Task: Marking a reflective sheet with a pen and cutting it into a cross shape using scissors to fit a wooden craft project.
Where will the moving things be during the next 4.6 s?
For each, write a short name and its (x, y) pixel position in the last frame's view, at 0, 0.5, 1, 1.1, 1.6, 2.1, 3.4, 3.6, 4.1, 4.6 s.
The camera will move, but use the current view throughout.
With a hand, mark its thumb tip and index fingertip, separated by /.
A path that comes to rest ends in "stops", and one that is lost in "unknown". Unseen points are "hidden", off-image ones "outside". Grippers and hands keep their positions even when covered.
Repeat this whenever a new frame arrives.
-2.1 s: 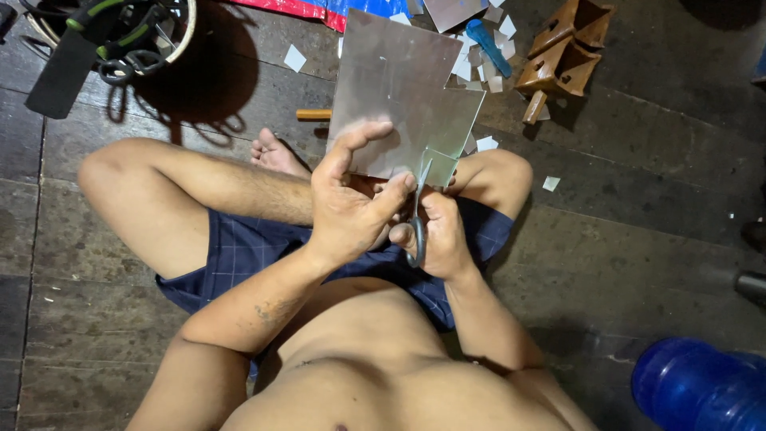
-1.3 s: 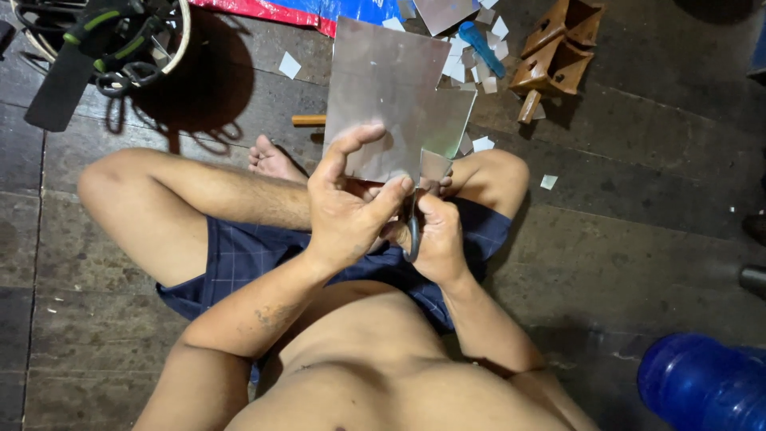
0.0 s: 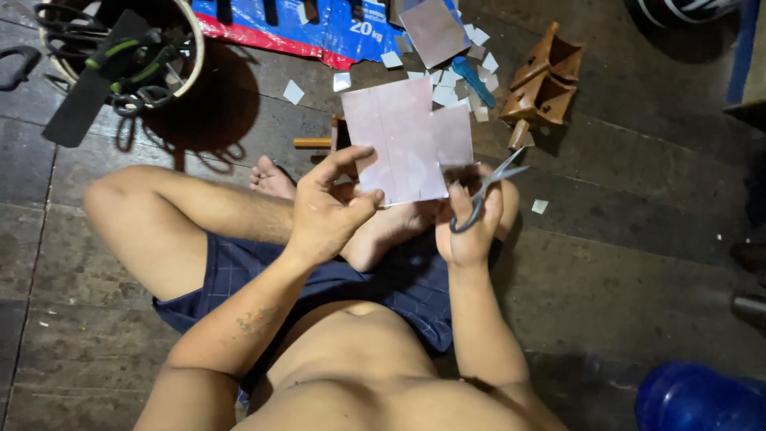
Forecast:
reflective metal sheet: (405, 140) (402, 139) (400, 139) (402, 138) (408, 137) (409, 137) (368, 116) (374, 126) stops
grey-handled scissors: (486, 188) (399, 235) (398, 232) (399, 232) (402, 236) (402, 231) (405, 236) (391, 231) (398, 219) (395, 219)
left hand: (379, 198)/(370, 148) (382, 202)/(367, 148) (381, 201)/(367, 147) (380, 197)/(366, 141) (387, 205)/(377, 149) (389, 204)/(377, 149) (363, 162)/(357, 125) (375, 164)/(363, 136) (381, 180)/(359, 139) (383, 179)/(359, 141)
right hand: (447, 184)/(473, 169) (375, 250)/(370, 217) (374, 250)/(370, 220) (370, 252)/(366, 219) (369, 257)/(373, 234) (362, 254)/(375, 236) (378, 261)/(378, 231) (359, 247)/(363, 228) (362, 228)/(367, 220) (364, 238)/(367, 222)

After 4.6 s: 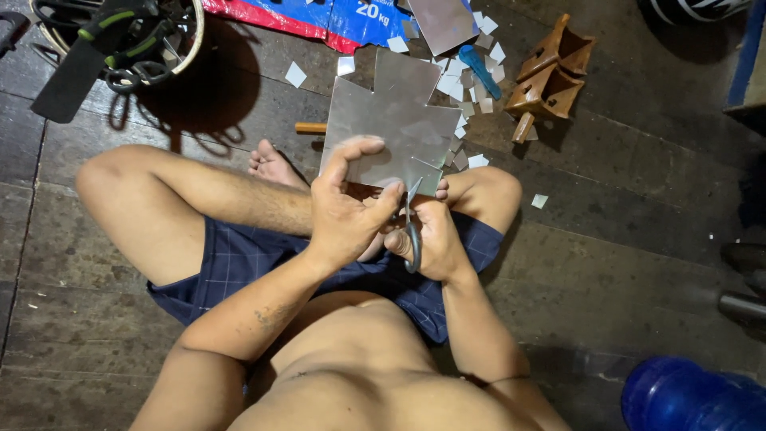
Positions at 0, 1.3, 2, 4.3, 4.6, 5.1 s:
reflective metal sheet: (389, 126) (392, 130) (395, 123) (397, 171) (406, 169) (416, 182)
left hand: (398, 179)/(376, 140) (399, 183)/(379, 144) (396, 186)/(372, 147) (387, 206)/(377, 176) (393, 213)/(392, 181) (391, 217)/(407, 183)
right hand: (379, 239)/(380, 222) (364, 233)/(381, 229) (373, 230)/(391, 221) outside (129, 263)/(141, 240) unknown

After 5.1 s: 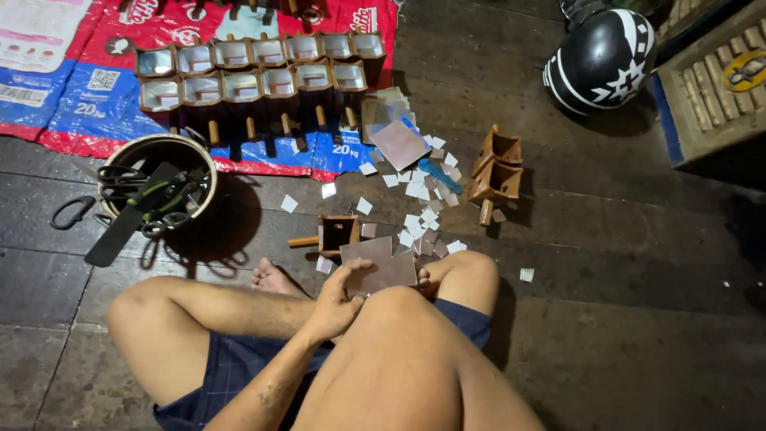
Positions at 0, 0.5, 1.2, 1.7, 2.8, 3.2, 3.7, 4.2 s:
reflective metal sheet: (378, 266) (376, 253) (378, 237) (357, 217) stops
grey-handled scissors: hidden hidden (390, 378) (427, 374) (368, 296) stops
left hand: (363, 300)/(370, 267) (368, 295)/(368, 256) (346, 249)/(338, 229) (335, 254)/(310, 225) (350, 272)/(326, 219) (356, 273)/(328, 220) (353, 278)/(333, 225) (350, 275)/(322, 221)

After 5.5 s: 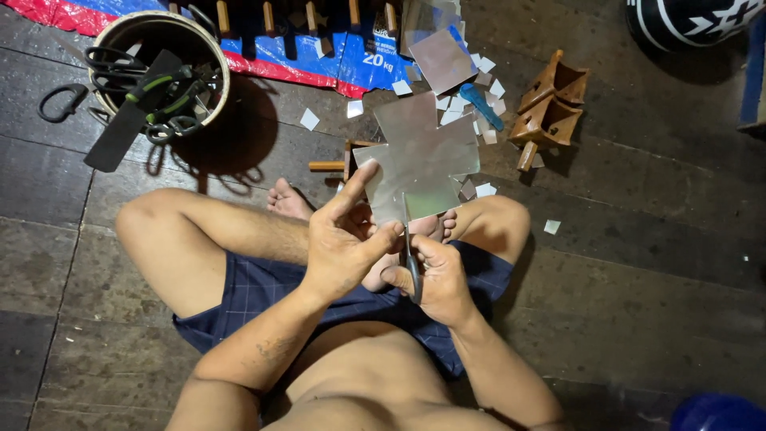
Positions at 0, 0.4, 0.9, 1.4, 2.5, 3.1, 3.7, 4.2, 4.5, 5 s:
reflective metal sheet: (415, 158) (409, 170) (381, 153) (377, 159) (377, 157) (382, 156) (382, 156) (396, 167) (402, 172) (296, 155)
grey-handled scissors: (409, 251) (396, 258) (400, 254) (402, 251) (400, 254) (402, 251) (402, 245) (400, 240) (439, 232) (444, 158)
left hand: (395, 232)/(366, 165) (380, 201)/(379, 177) (387, 200)/(376, 174) (386, 215)/(364, 172) (387, 218)/(367, 170) (392, 218)/(372, 170) (393, 217)/(373, 167) (385, 217)/(374, 178) (388, 218)/(372, 183) (316, 198)/(236, 148)
right hand: (376, 275)/(386, 258) (374, 292)/(377, 258) (375, 286)/(378, 252) (383, 275)/(376, 246) (371, 276)/(368, 252) (371, 277)/(375, 256) (360, 263)/(377, 252) (366, 260)/(387, 238) (399, 223)/(434, 214) (429, 165)/(452, 163)

